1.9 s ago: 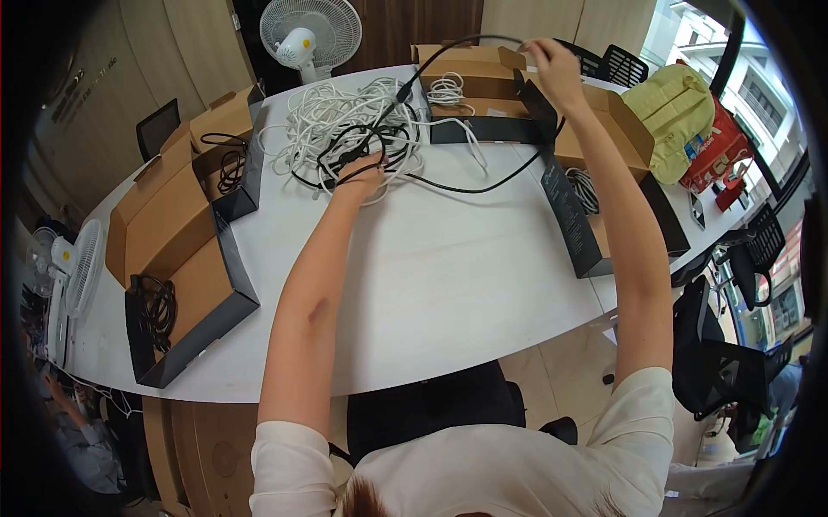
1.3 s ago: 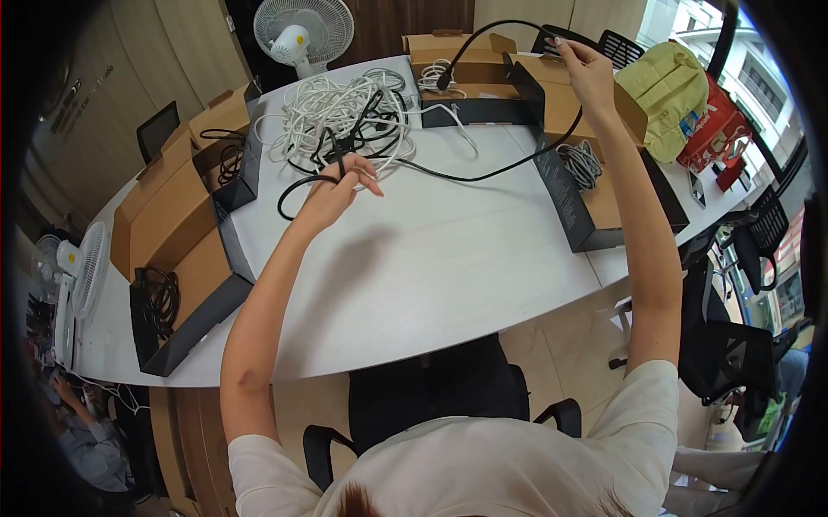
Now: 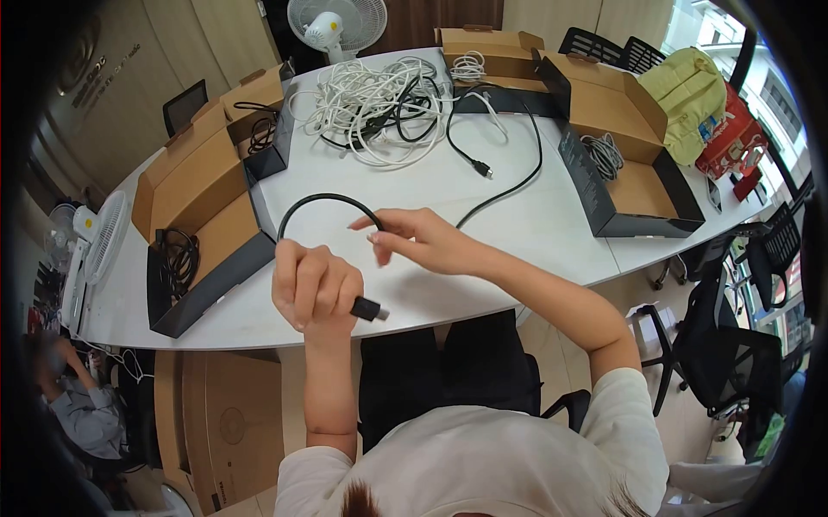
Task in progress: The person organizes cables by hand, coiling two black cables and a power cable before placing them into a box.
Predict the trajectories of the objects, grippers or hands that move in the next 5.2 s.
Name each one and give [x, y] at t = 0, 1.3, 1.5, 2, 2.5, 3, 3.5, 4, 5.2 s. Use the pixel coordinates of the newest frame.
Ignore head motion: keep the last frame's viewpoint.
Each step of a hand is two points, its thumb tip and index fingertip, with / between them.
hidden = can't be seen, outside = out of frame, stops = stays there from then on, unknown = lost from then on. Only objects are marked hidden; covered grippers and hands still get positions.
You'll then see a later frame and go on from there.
thick black cable: [414, 226] [424, 298] [349, 269] [321, 230] [357, 249] [372, 265] [369, 267] [309, 258] [392, 371]
left hand: [289, 271]/[285, 294] [444, 363]/[440, 382] [302, 341]/[342, 386] [208, 272]/[201, 225] [374, 227]/[360, 204] [406, 305]/[406, 305] [364, 333]/[388, 348] [257, 330]/[251, 361] [420, 418]/[432, 398]
right hand: [375, 237]/[359, 235] [397, 231]/[422, 209] [398, 184]/[403, 180] [396, 258]/[391, 246] [415, 272]/[417, 257] [412, 253]/[423, 230] [402, 168]/[424, 160] [399, 157]/[416, 154] [512, 352]/[519, 350]

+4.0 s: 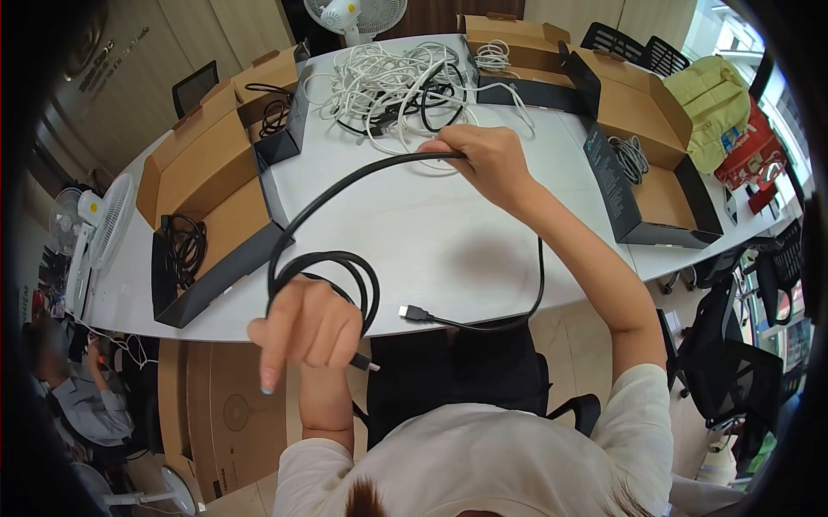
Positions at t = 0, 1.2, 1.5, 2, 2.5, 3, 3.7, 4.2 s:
thick black cable: [330, 265] [414, 382] [407, 401] [284, 340] [354, 299] [471, 388] [434, 356] [431, 337]
left hand: [273, 351]/[267, 385] [439, 430]/[452, 408] [405, 455]/[420, 460] [158, 407]/[130, 264] [455, 306]/[343, 181] [498, 444]/[493, 437] [356, 414]/[364, 418] [378, 397]/[377, 415]
right hand: [429, 151]/[448, 149] [537, 366]/[545, 365] [596, 352]/[619, 345] [494, 342]/[510, 323] [454, 379]/[461, 363] [479, 378]/[500, 338] [478, 376]/[431, 307] [455, 374]/[433, 296]

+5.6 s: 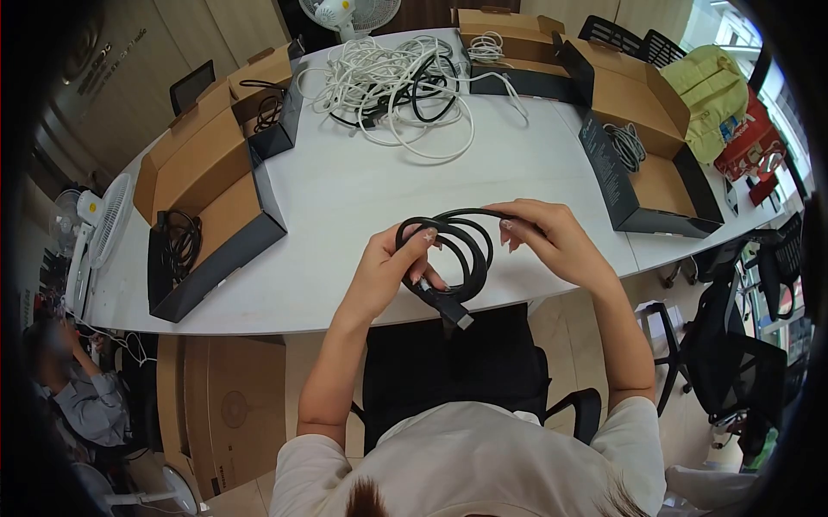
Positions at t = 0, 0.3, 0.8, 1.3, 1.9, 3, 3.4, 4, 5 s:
thick black cable: [448, 258] [459, 251] [452, 253] [448, 254] [448, 257] [445, 246] [434, 263] [403, 244] [260, 67]
left hand: [429, 231]/[437, 247] [451, 240]/[456, 246] [443, 229]/[447, 230] [450, 241]/[425, 190] [429, 237]/[436, 220] [423, 229]/[431, 195] [428, 255]/[438, 268] [385, 232]/[395, 261] [276, 67]/[267, 70]
right hand: [510, 226]/[490, 211] [503, 212]/[485, 204] [483, 223]/[461, 203] [468, 238]/[456, 204] [455, 233]/[443, 195] [467, 225]/[459, 201] [457, 255]/[441, 214] [416, 251]/[410, 191] [531, 232]/[536, 212]

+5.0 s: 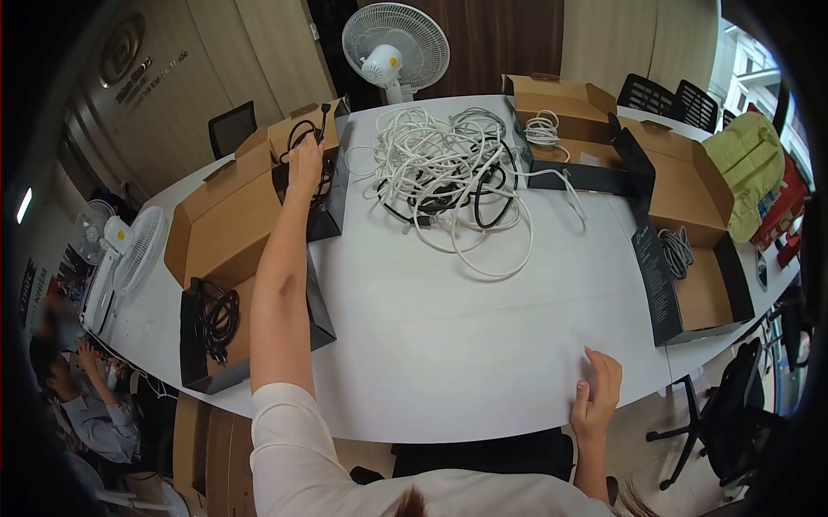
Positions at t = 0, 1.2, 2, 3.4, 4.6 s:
thick black cable: [305, 140] [306, 182] [317, 185] [309, 188] [310, 186]
left hand: [324, 141]/[313, 143] [313, 207]/[315, 199] [327, 182]/[341, 138] [307, 180]/[296, 174] [314, 192]/[295, 170]

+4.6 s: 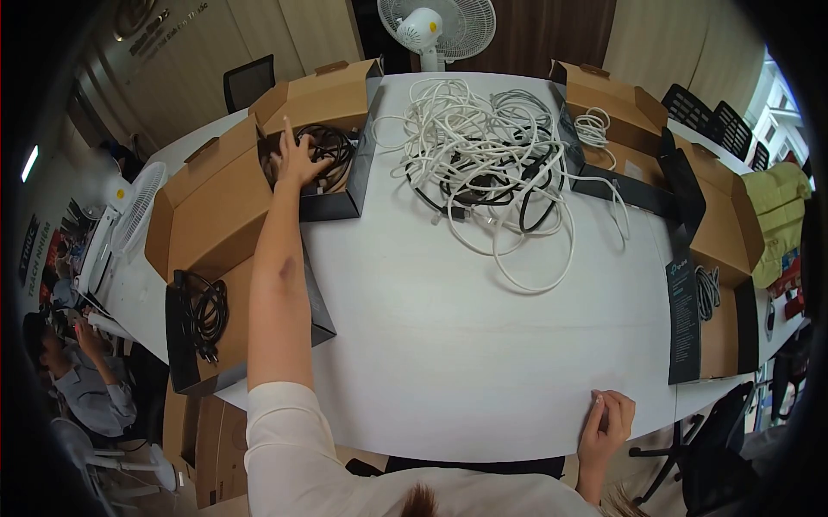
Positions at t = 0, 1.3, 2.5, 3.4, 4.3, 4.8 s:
thick black cable: [326, 155] [328, 155] [305, 188] [319, 159] [229, 43] [427, 139]
left hand: [330, 163]/[311, 136] [336, 129]/[328, 111] [478, 472]/[490, 430] [352, 181]/[300, 138] [192, 38]/[198, 36] outside
right hand: [604, 400]/[602, 397] [608, 409]/[610, 407] [593, 411]/[605, 392] [600, 406]/[607, 392] [601, 408]/[605, 397] [476, 407]/[553, 281]

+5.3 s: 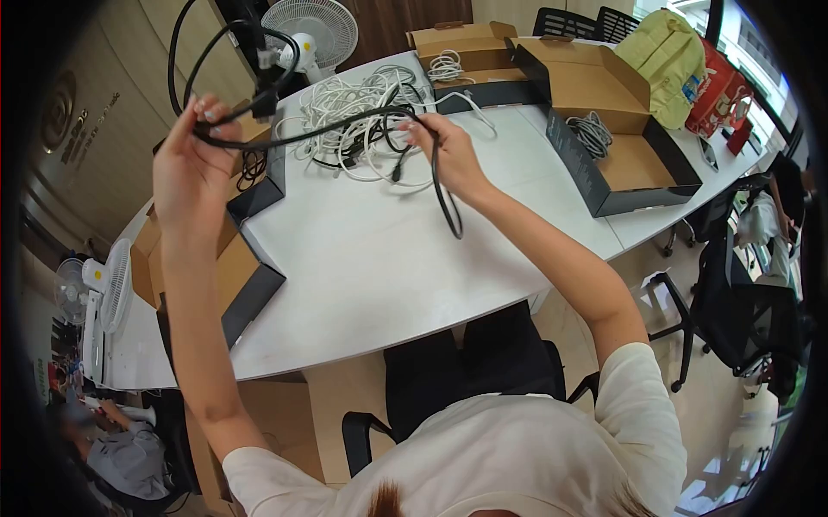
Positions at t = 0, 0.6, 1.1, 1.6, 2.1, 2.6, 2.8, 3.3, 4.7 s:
thick black cable: [278, 110] [373, 173] [389, 185] [402, 190] [398, 199] [422, 223] [429, 227] [416, 232] [411, 221]
left hand: [189, 103]/[199, 101] [312, 224]/[333, 222] [358, 209]/[369, 203] [396, 231]/[410, 232] [387, 260]/[395, 269] [367, 236]/[411, 245] [384, 241]/[408, 241] [351, 254]/[371, 238] [387, 240]/[299, 227]
right hand: [412, 127]/[405, 130] [487, 139]/[495, 135] [501, 155]/[471, 143] [430, 163]/[417, 156] [417, 169]/[404, 179] [423, 218]/[414, 216] [424, 220]/[408, 215] [423, 202]/[416, 200] [458, 272]/[433, 235]

